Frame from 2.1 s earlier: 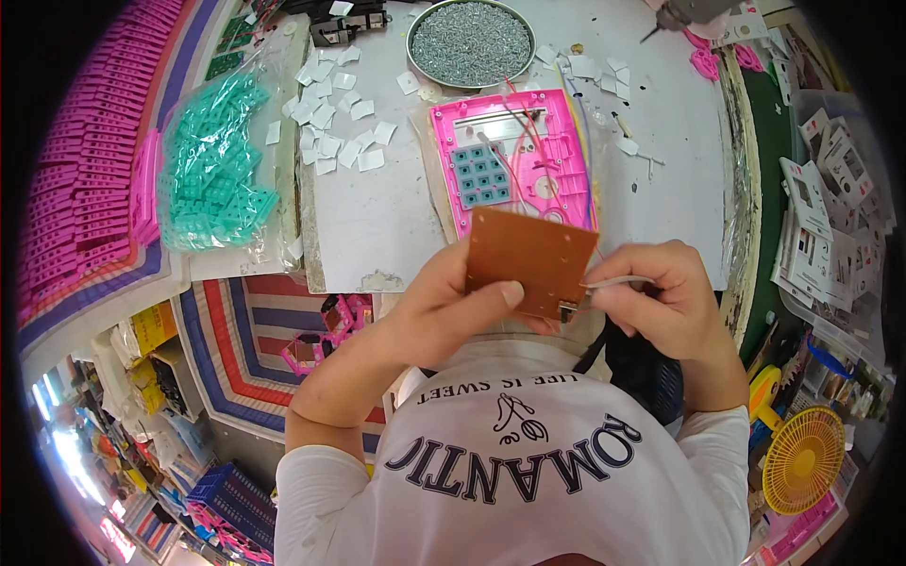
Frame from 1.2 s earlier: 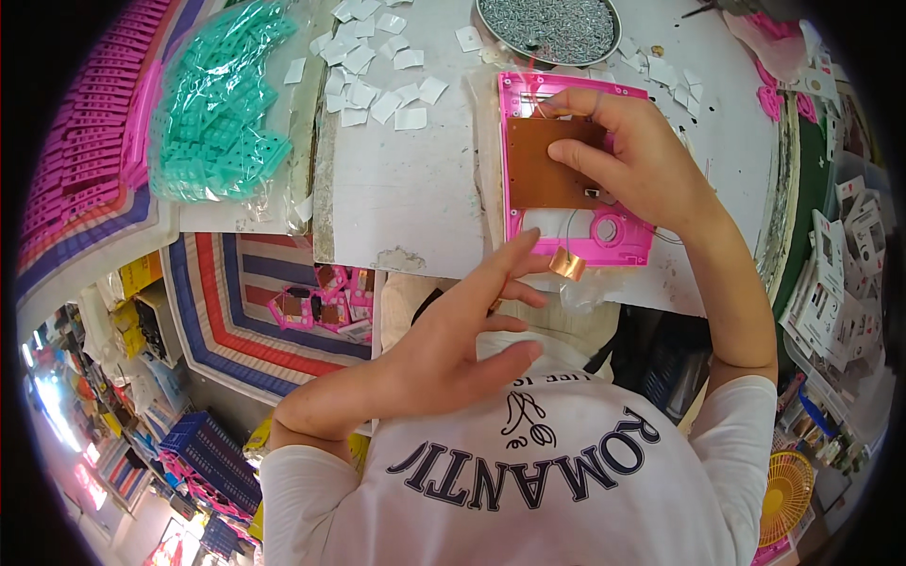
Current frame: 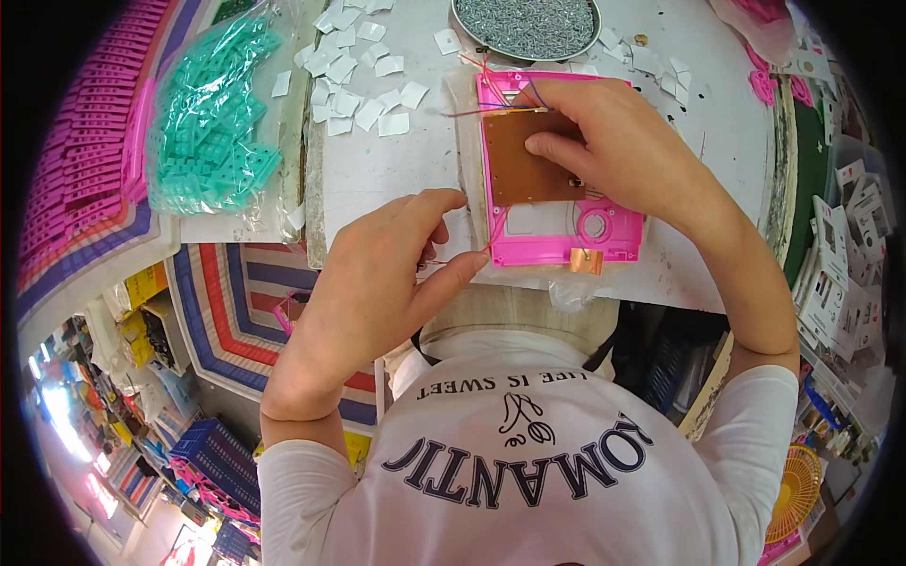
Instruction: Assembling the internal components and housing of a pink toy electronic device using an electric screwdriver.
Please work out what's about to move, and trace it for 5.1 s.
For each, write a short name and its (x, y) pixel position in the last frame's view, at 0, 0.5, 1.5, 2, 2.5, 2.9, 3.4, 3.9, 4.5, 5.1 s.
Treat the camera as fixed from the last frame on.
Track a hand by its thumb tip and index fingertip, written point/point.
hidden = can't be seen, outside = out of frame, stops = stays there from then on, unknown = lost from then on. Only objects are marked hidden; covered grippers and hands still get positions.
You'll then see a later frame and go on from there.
grey electric screwdriver: hidden hidden (775, 32) (853, 179) (838, 149) (807, 129) (767, 132) (813, 211) (725, 60) (792, 166)
left hand: (465, 260)/(459, 203) (508, 279)/(511, 193) outside (567, 177)/(570, 164) outside outside (523, 198)/(519, 191) (541, 198)/(530, 192) (446, 171)/(421, 191) (517, 181)/(510, 179)
right hand: (538, 139)/(537, 117) (559, 200)/(560, 140) unknown

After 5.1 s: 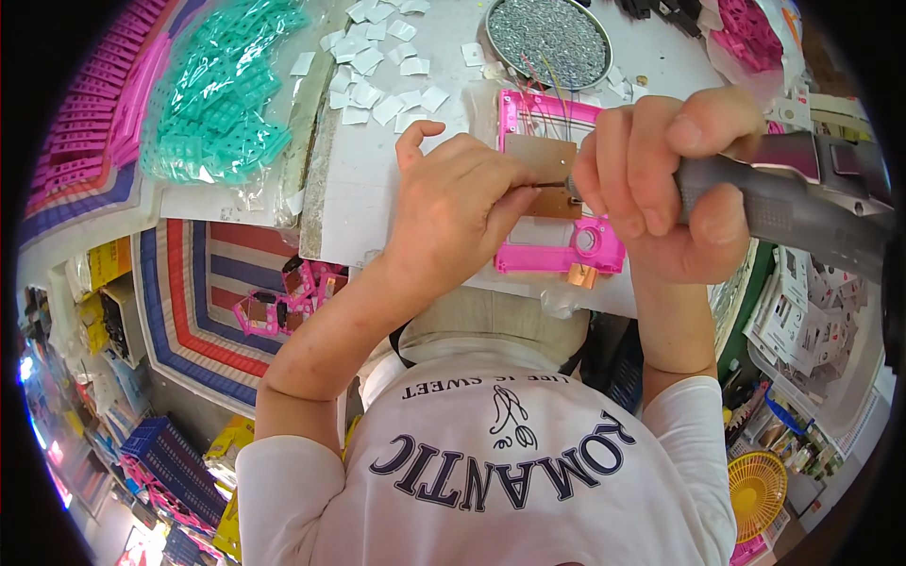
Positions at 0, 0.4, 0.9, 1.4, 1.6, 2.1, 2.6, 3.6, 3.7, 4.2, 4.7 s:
grey electric screwdriver: (772, 195) (766, 233) (771, 244) (743, 216) (735, 232) (771, 147) (765, 139) (754, 123) stops
small copper foil piece: (582, 276) (582, 276) (582, 276) (582, 276) (582, 276) (568, 255) (553, 234) (531, 246) (529, 247) (533, 261) (529, 257)
left hand: (523, 193)/(520, 190) (543, 207)/(530, 207) (542, 213)/(532, 211) (529, 248)/(523, 190) (533, 251)/(520, 204) (564, 278)/(568, 266) (530, 229)/(530, 222) (526, 251)/(527, 261) (526, 253)/(527, 261) (535, 267)/(523, 271) (532, 263)/(523, 265)
right hand: (753, 244)/(692, 133) (735, 253)/(684, 150) (726, 266)/(682, 159) (634, 220)/(621, 156) (573, 231)/(582, 172) (758, 181)/(774, 82) (570, 247)/(575, 236) (565, 274)/(550, 250) stops

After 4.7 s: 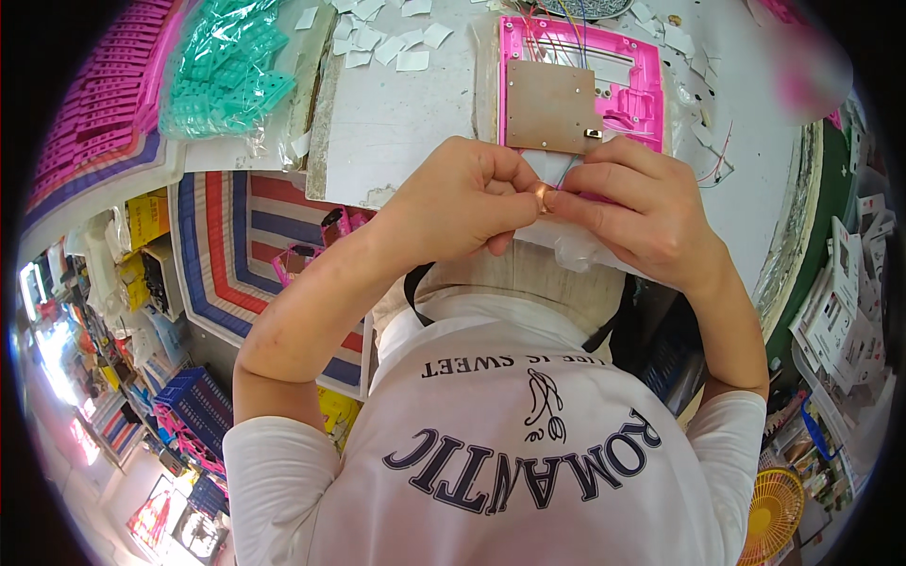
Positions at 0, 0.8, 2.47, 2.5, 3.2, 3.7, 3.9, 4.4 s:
small copper foil piece: (542, 198) (538, 192) (564, 189) (563, 189) (547, 203) (535, 198) (534, 190) (532, 171)
left hand: (545, 205)/(536, 209) (525, 196)/(521, 206) (559, 175)/(561, 186) (562, 170)/(563, 183) (538, 184)/(536, 187) (537, 175)/(534, 172) (540, 159)/(537, 150) (514, 154)/(524, 152)
right hand: (580, 216)/(560, 196) (577, 214)/(567, 195) (568, 213)/(573, 195) (568, 213)/(573, 195) (559, 207)/(563, 194) (560, 219)/(550, 188) (570, 209)/(560, 177) (562, 200)/(558, 182)

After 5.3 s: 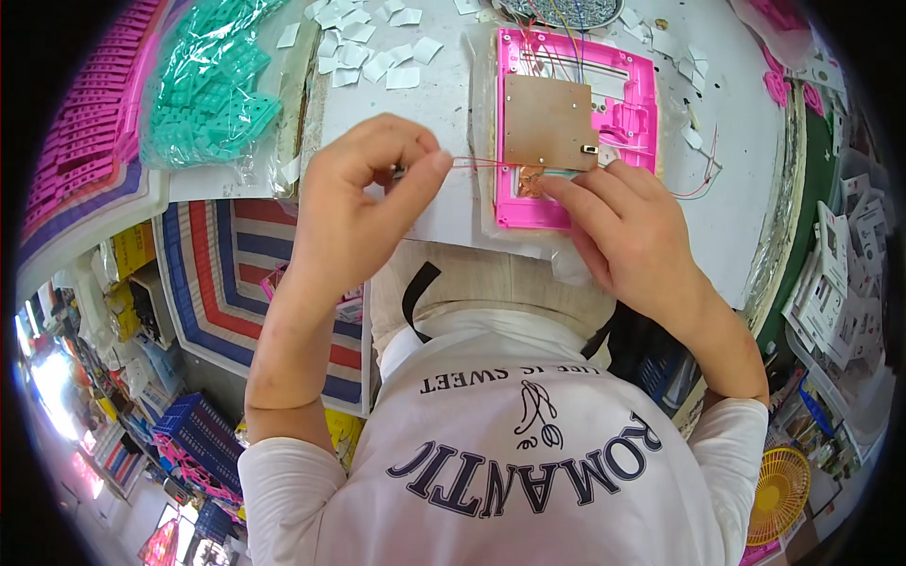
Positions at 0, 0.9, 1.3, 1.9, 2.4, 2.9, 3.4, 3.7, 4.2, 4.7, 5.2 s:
small switch on red wires: (398, 171) (624, 159) (645, 179) (633, 212) (626, 232) (625, 232) hidden hidden hidden (630, 229) (630, 229)
small black switch with wires: hidden hidden hidden hidden hidden hidden hidden hidden (536, 26) (528, 20) (516, 22)
left hand: (439, 164)/(426, 182) (529, 220)/(547, 187) (518, 264)/(531, 181) (517, 255)/(532, 175) (535, 259)/(550, 183) (579, 285)/(615, 228) (580, 273)/(606, 231) (584, 283)/(614, 228) (590, 274)/(623, 223) (523, 17)/(513, 10) (555, 33)/(521, 17)
right hand: (572, 228)/(544, 178) (610, 174)/(608, 143) (631, 189)/(628, 160) (634, 238)/(636, 227) (624, 239)/(626, 220) (622, 242)/(622, 210) (628, 123)/(632, 116) (564, 63)/(578, 64) (585, 56)/(591, 57) (585, 129)/(570, 109) (599, 67)/(609, 67)

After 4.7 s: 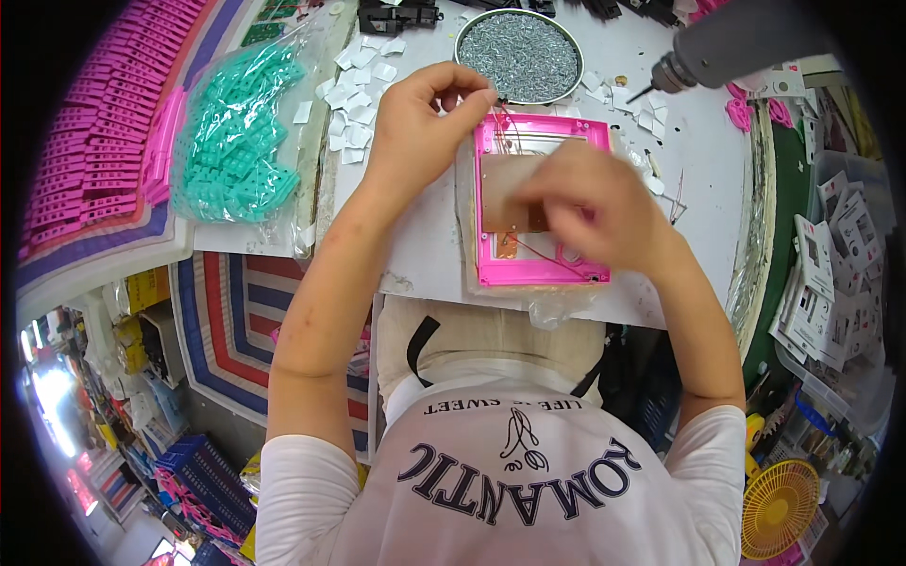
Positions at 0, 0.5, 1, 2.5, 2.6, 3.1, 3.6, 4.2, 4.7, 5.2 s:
small black switch with wires: (500, 100) (490, 103) (481, 106) hidden hidden hidden hidden (504, 146) (528, 135) (540, 149)
left hand: (494, 99)/(488, 91) (524, 109)/(496, 95) (503, 114)/(477, 111) (551, 161)/(540, 154) (553, 156)/(541, 157) (551, 160)/(551, 152) (545, 151)/(540, 143) (470, 129)/(433, 140) (527, 144)/(528, 123) (528, 160)/(529, 151)
right hand: (549, 195)/(535, 180) (560, 138)/(569, 135) (569, 196)/(573, 195) (596, 188)/(592, 168) (589, 184)/(586, 167) (581, 196)/(575, 177) (574, 203)/(565, 175) (580, 212)/(567, 172) (556, 136)/(548, 131) (562, 188)/(558, 149)

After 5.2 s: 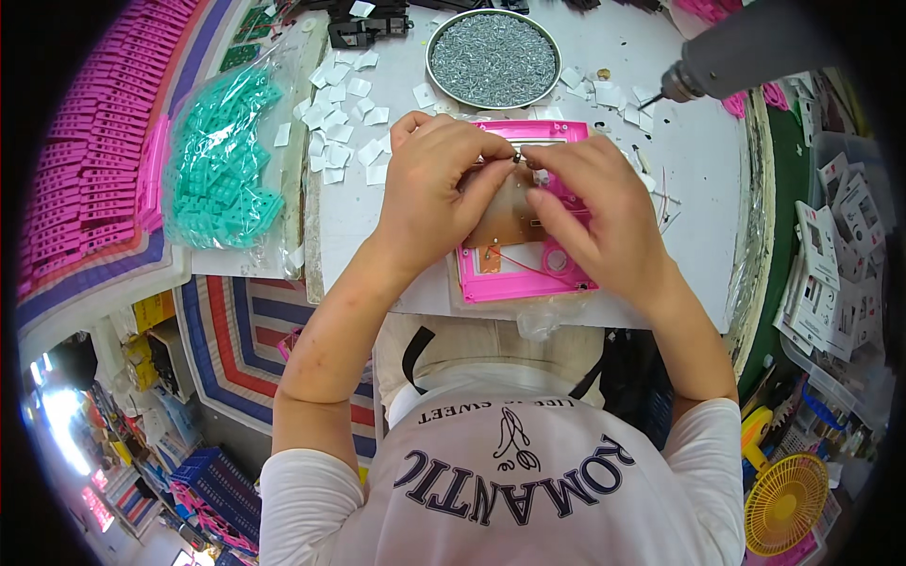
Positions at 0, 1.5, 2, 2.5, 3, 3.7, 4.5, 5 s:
black plastic slot module: hidden hidden hidden (600, 188) (520, 201) (526, 205) (511, 212) (515, 209)
small black switch with wires: (517, 156) (512, 188) (513, 175) (499, 162) (517, 176) (525, 180) (518, 184) (513, 187)
left hand: (504, 169)/(504, 160) (499, 192)/(501, 186) (504, 184)/(501, 177) (488, 174)/(484, 174) (486, 179)/(488, 173) (476, 190)/(488, 181) (504, 182)/(488, 193) (496, 80)/(484, 71)
right hand: (540, 195)/(534, 155) (682, 18)/(685, 1) (599, 19)/outside (612, 125)/(619, 133) (570, 221)/(541, 168) (570, 229)/(533, 170) (571, 225)/(521, 184) (561, 232)/(530, 168)

